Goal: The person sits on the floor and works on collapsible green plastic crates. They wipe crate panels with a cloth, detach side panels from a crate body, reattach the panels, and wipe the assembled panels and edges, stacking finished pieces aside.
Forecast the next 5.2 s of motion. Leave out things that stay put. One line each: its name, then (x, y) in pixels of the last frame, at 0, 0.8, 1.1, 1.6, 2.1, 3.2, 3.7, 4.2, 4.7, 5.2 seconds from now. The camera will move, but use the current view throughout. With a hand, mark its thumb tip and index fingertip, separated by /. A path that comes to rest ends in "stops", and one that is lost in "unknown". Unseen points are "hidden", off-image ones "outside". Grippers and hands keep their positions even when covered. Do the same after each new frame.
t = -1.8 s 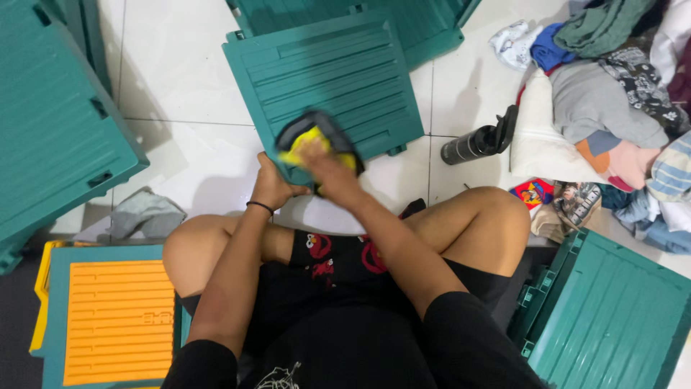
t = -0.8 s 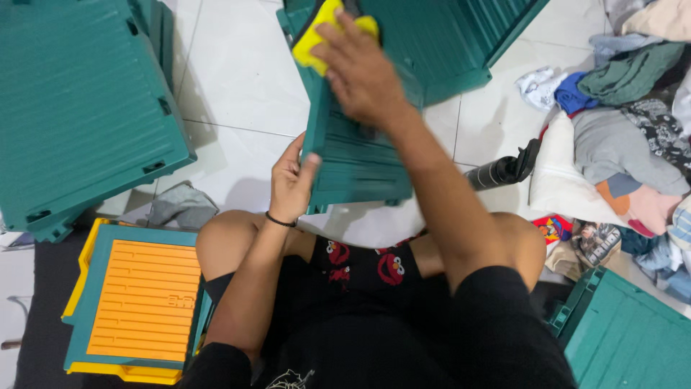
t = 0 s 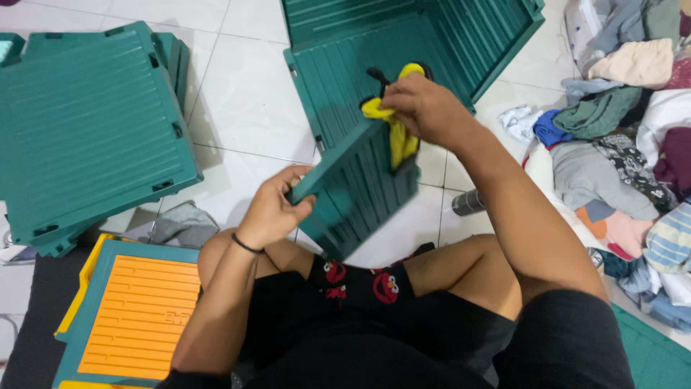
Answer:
green ribbed side panel: (362, 184) (379, 188) (418, 169) (404, 183) (404, 179) (388, 182) (363, 157) (282, 136) (287, 119) (298, 114)
yellow and black cloth: (397, 113) (408, 142) (356, 191) (383, 170) (374, 164) (451, 131) (423, 180) (397, 203) (397, 197) (397, 197)
left hand: (312, 196)/(316, 173) (342, 205)/(338, 201) (349, 211)/(347, 205) (347, 209)/(341, 207) (347, 203)/(343, 195) (336, 205)/(330, 202) (308, 180)/(300, 177) (203, 168)/(191, 155) (209, 171)/(211, 165) (215, 184)/(194, 160)
right hand: (394, 114)/(383, 103) (389, 158)/(388, 146) (369, 196)/(357, 188) (378, 176)/(373, 163) (358, 183)/(352, 177) (464, 99)/(465, 103) (424, 152)/(426, 149) (400, 191)/(410, 180) (366, 174)/(359, 170) (394, 137)/(383, 129)

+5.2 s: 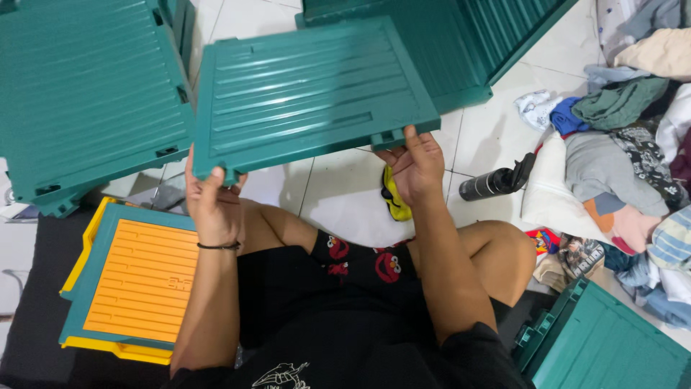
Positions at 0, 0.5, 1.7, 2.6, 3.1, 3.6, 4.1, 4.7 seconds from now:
green ribbed side panel: (311, 97) (338, 99) (451, 12) (348, 42) (346, 44) (338, 29) (331, 22) (324, 28)
left hand: (219, 169)/(197, 141) (263, 192)/(262, 178) (305, 112)/(299, 96) (339, 142)/(334, 118) (342, 129)/(326, 109) (342, 125)/(328, 107) (341, 123)/(325, 104) (342, 119)/(329, 100)
right hand: (414, 127)/(402, 117) (408, 122)/(428, 102) (476, 65)/(506, 34) (350, 7)/outside outside outside outside outside

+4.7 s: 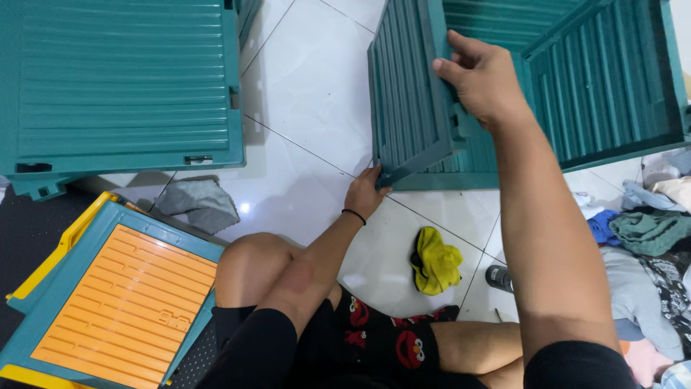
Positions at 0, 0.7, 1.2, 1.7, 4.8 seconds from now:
green ribbed side panel: (412, 92) (418, 92) (416, 88) (413, 85) (511, 194)
green crate body: (551, 92) (551, 92) (551, 92) (551, 92) (562, 132)
left hand: (391, 186)/(381, 160) (399, 186)/(380, 156) (391, 180)/(380, 159) (392, 177)/(378, 154) (483, 61)/(459, 61)
right hand: (436, 64)/(452, 33) (449, 52)/(464, 32) (449, 53)/(450, 44) (449, 48)/(453, 39) (564, 217)/(598, 182)

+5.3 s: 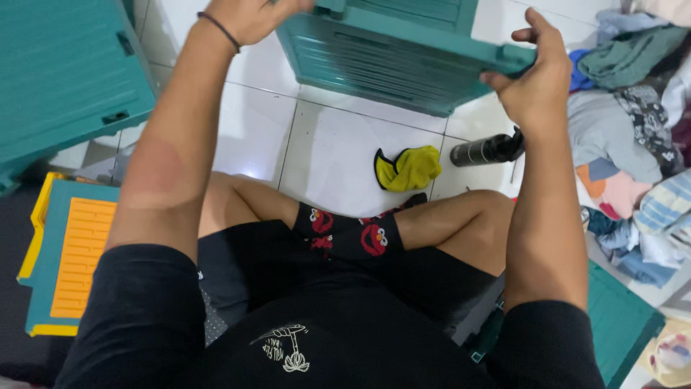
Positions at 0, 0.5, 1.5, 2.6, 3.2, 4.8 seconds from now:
green ribbed side panel: (394, 63) (379, 36) (384, 29) (380, 13) (381, 3) outside
green crate body: (416, 13) hidden hidden outside outside outside
right hand: (486, 80)/(530, 19) (443, 69)/(453, 52) (430, 84)/(450, 49) (424, 66)/(429, 47) (421, 60)/(424, 49) outside

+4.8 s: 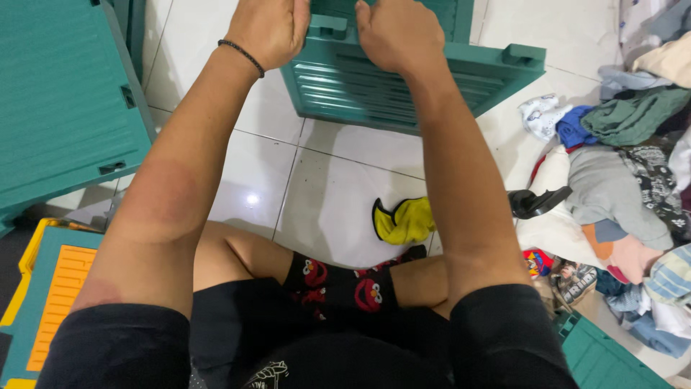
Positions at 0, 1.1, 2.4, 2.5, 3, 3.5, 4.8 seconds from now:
green ribbed side panel: (389, 84) (379, 83) (215, 128) (213, 133) (219, 133) (214, 135) (197, 123)
green crate body: (448, 19) hidden (354, 117) (358, 117) (353, 98) (345, 91) (350, 91)
left hand: outside/(297, 13) (239, 13)/(240, 20) (291, 185)/(287, 179) (283, 188)/(277, 182) (286, 189)/(276, 176) (286, 190)/(278, 179) (276, 217)/(276, 200)
right hand: (360, 6)/(374, 34) (440, 133)/(457, 97) (285, 202)/(284, 187) (287, 176)/(284, 173) (265, 182)/(285, 170) (271, 186)/(283, 172) (279, 193)/(287, 190)

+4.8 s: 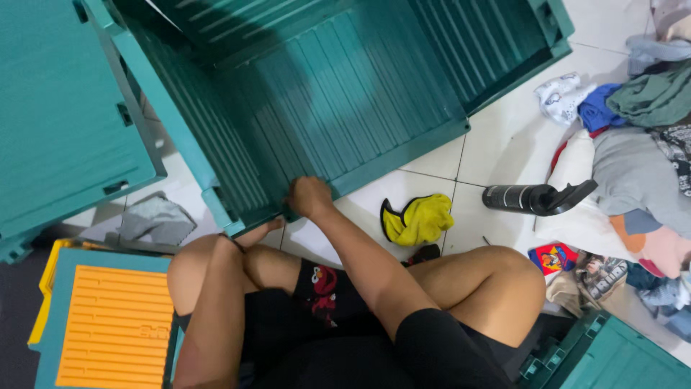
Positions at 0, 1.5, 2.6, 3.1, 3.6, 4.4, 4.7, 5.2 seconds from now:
green ribbed side panel: (194, 135) (201, 61) (201, 61) (201, 61) (201, 61) (189, 95) (186, 107) (191, 106)
yellow and black cloth: (417, 219) (417, 219) (417, 219) (417, 219) (417, 219) (417, 219) (402, 235) (401, 224)
green crate body: (345, 92) (358, 92) (356, 67) (356, 67) (356, 67) (350, 108) (343, 111) (343, 111)
left hand: (281, 224)/(282, 206) (311, 203)/(289, 176) (289, 106)/(248, 72) (289, 105)/(250, 70) (278, 101)/(245, 67) (175, 161)/(139, 136) (184, 167)/(147, 147) (227, 195)/(216, 190)
right hand: (283, 200)/(292, 195) (385, 165)/(387, 147) (237, 50)/(273, 47) (246, 56)/(273, 42) (274, 124)/(269, 111) (443, 234)/(446, 223) (403, 223)/(409, 217) (376, 225)/(383, 212)

